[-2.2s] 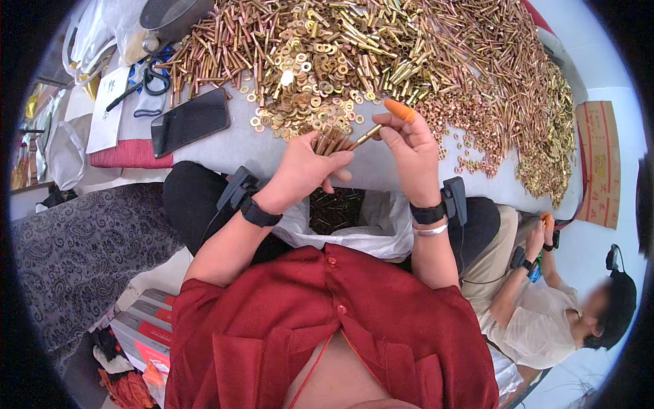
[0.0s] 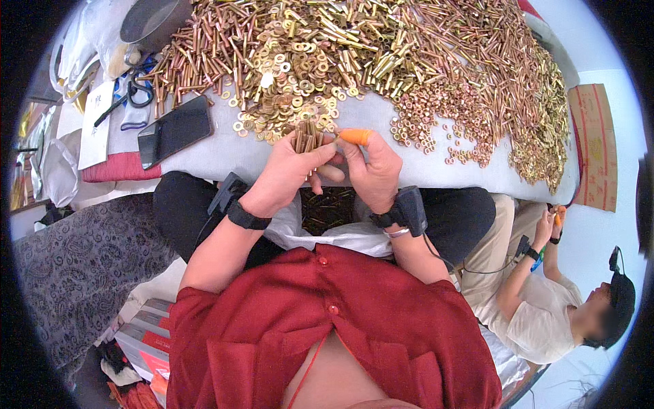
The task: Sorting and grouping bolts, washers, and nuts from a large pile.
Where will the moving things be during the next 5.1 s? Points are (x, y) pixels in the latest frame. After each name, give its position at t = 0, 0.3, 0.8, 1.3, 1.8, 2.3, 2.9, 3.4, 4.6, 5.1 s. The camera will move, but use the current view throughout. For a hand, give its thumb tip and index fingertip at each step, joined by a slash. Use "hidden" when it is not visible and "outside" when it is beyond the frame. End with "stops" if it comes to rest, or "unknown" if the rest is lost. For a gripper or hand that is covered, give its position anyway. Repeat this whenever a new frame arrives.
bunch of bolts: (307, 139) (311, 137) (310, 136) (317, 141) (322, 146) (310, 137) (304, 131) (326, 162) (300, 124) (294, 127)
small hex nut: hidden hidden (382, 124) (346, 138) (348, 136) (344, 131) (339, 126) hidden hidden hidden
left hand: (333, 147)/(334, 141) (338, 142)/(336, 137) (333, 142)/(329, 134) (338, 149)/(332, 138) (337, 148)/(328, 137) (339, 144)/(335, 137) (331, 135)/(331, 129) (350, 165)/(353, 168) (319, 125)/(322, 124) (317, 126)/(317, 123)
right hand: (343, 145)/(346, 138) (362, 144)/(367, 134) (369, 121)/(375, 117) (352, 143)/(348, 128) (356, 138)/(351, 126) (349, 132)/(348, 121) (408, 120)/(355, 115) (341, 22)/(355, 7) (361, 68)/(374, 47) (349, 106)/(348, 90)

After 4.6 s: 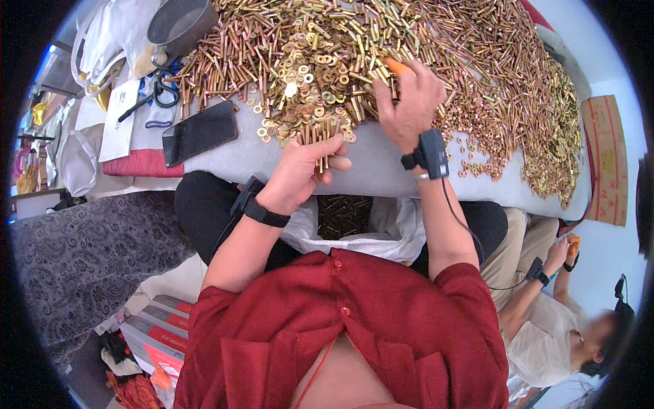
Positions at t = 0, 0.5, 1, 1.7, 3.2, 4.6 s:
bunch of bolts: (321, 135) (315, 138) (334, 151) (321, 137) (330, 147) (333, 147)
brass sleeve: hidden hidden (355, 157) (347, 134) hidden hidden
left hand: (339, 137)/(341, 136) (336, 137)/(337, 135) (355, 166)/(352, 160) (341, 142)/(344, 136) (351, 152)/(346, 147) (353, 151)/(355, 146)
right hand: (380, 83)/(392, 63) (368, 120)/(367, 104) (380, 157)/(366, 147) (361, 141)/(368, 136) (393, 146)/(399, 144) (416, 141)/(367, 140)

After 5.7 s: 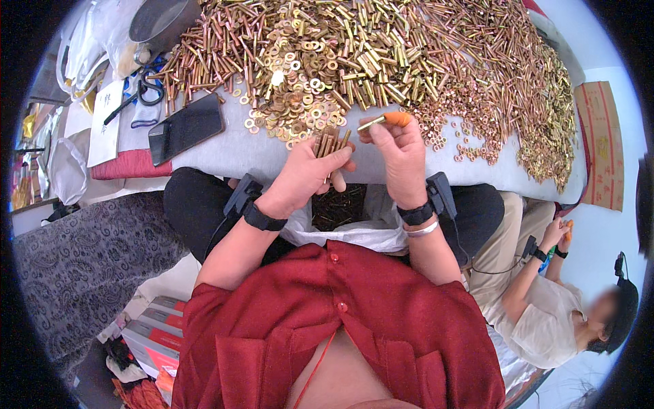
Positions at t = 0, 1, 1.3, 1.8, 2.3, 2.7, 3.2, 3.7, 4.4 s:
bunch of bolts: (331, 143) (307, 133) (310, 132) (320, 138) (316, 136) (325, 140) (330, 143) (325, 138) (316, 135)
small hex nut: hidden hidden hidden hidden hidden (374, 134) (360, 143) (361, 137) (351, 132)
left hand: (349, 149)/(350, 149) (332, 129)/(330, 128) (334, 132)/(329, 131) (344, 142)/(338, 139) (339, 139)/(334, 136) (346, 145)/(341, 140) (351, 148)/(346, 143) (352, 144)/(348, 140) (341, 136)/(344, 135)
right hand: (375, 128)/(381, 117) (379, 134)/(382, 125) (353, 132)/(363, 125) (352, 135)/(355, 133) (407, 143)/(417, 138) (381, 138)/(377, 127) (366, 145)/(363, 134) (369, 128)/(358, 128) (411, 125)/(360, 127)

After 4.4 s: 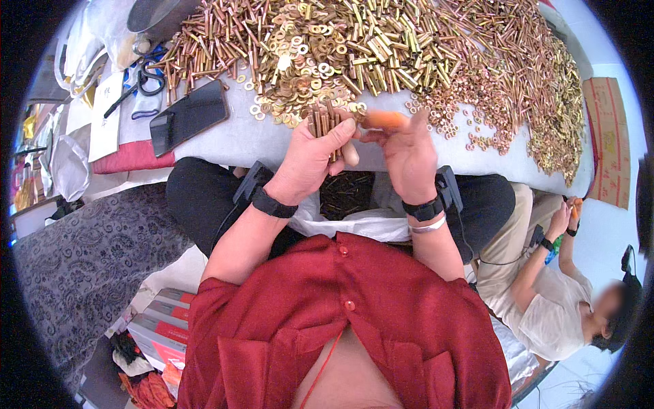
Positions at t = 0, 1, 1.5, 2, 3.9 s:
bunch of bolts: (324, 122) (333, 134) (327, 127) stops
brass sleeve: hidden hidden (376, 103) (373, 119) hidden
left hand: (350, 122)/(353, 121) (362, 136)/(364, 141) (354, 130)/(353, 126) (364, 136)/(358, 132) (355, 128)/(350, 125)
right hand: (422, 112)/(369, 113) (353, 92)/(354, 80) (380, 105)/(384, 98) (380, 120)/(380, 112) (406, 108)/(403, 98)

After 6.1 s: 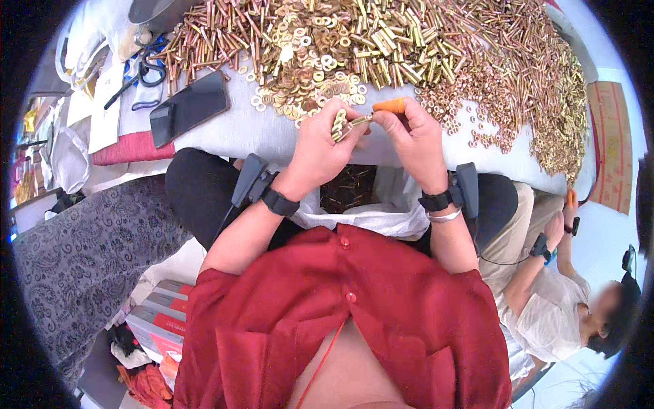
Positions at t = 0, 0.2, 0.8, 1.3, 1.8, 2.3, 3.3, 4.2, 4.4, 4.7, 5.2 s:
bunch of bolts: (341, 125) (339, 119) (350, 120) (346, 118) (330, 109) (328, 107) (337, 116) (340, 123) (338, 123) (325, 114) (329, 121)
brass sleeve: hidden hidden hidden hidden hidden hidden (380, 99) (365, 122) (361, 123) (355, 109) hidden
small hex nut: (371, 117) (367, 112) (378, 110) (375, 113) (368, 99) hidden hidden hidden hidden hidden hidden
left hand: (365, 126)/(356, 123) (365, 119)/(358, 117) (369, 120)/(360, 115) (367, 118)/(359, 115) (358, 110)/(348, 108) (349, 105)/(353, 105) (357, 119)/(353, 123) (366, 135)/(359, 133) (366, 133)/(359, 131) (352, 116)/(349, 116) (357, 121)/(357, 118)
right hand: (379, 116)/(380, 111) (374, 111)/(382, 109) (385, 110)/(384, 102) (380, 109)/(380, 101) (376, 90)/(377, 84) (425, 95)/(372, 95) (391, 109)/(389, 93) (389, 124)/(375, 109) (381, 126)/(370, 109) (369, 95)/(372, 86) (368, 120)/(373, 110)

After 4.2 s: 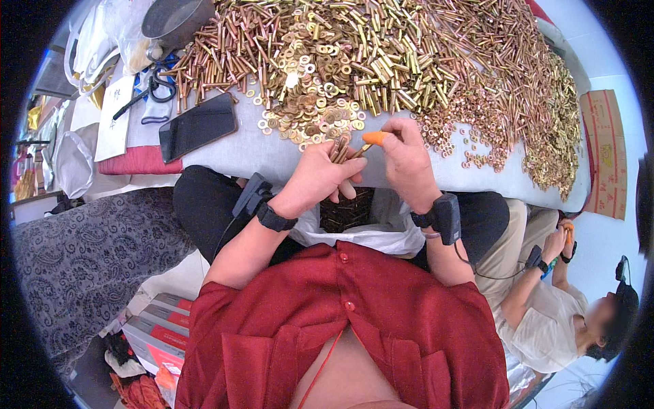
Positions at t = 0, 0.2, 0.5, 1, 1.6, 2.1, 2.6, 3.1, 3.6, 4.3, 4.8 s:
bunch of bolts: (339, 150) (337, 150) (326, 141) (329, 149) (332, 145) (337, 149) (340, 149) (326, 140) stops
brass sleeve: (363, 149) (359, 151) (354, 137) hidden hidden hidden hidden hidden hidden hidden hidden
brass sleeve: hidden hidden hidden hidden hidden hidden hidden hidden hidden (383, 115) (352, 169)
left hand: (364, 162)/(358, 160) (364, 161)/(357, 158) (351, 144)/(348, 144) (356, 149)/(356, 145) (355, 147)/(350, 142) (359, 151)/(352, 147) (363, 151)/(358, 147) (352, 138)/(350, 138) (354, 141)/(351, 140) (338, 130)/(352, 138) (342, 132)/(356, 134)
right hand: (385, 151)/(373, 137) (378, 153)/(367, 138) (367, 123)/(370, 115) (366, 148)/(370, 138) (406, 138)/(414, 135) (374, 143)/(371, 133) (375, 132)/(376, 129) (419, 128)/(374, 128) (421, 131)/(384, 131) (378, 121)/(388, 113) (351, 174)/(353, 160)

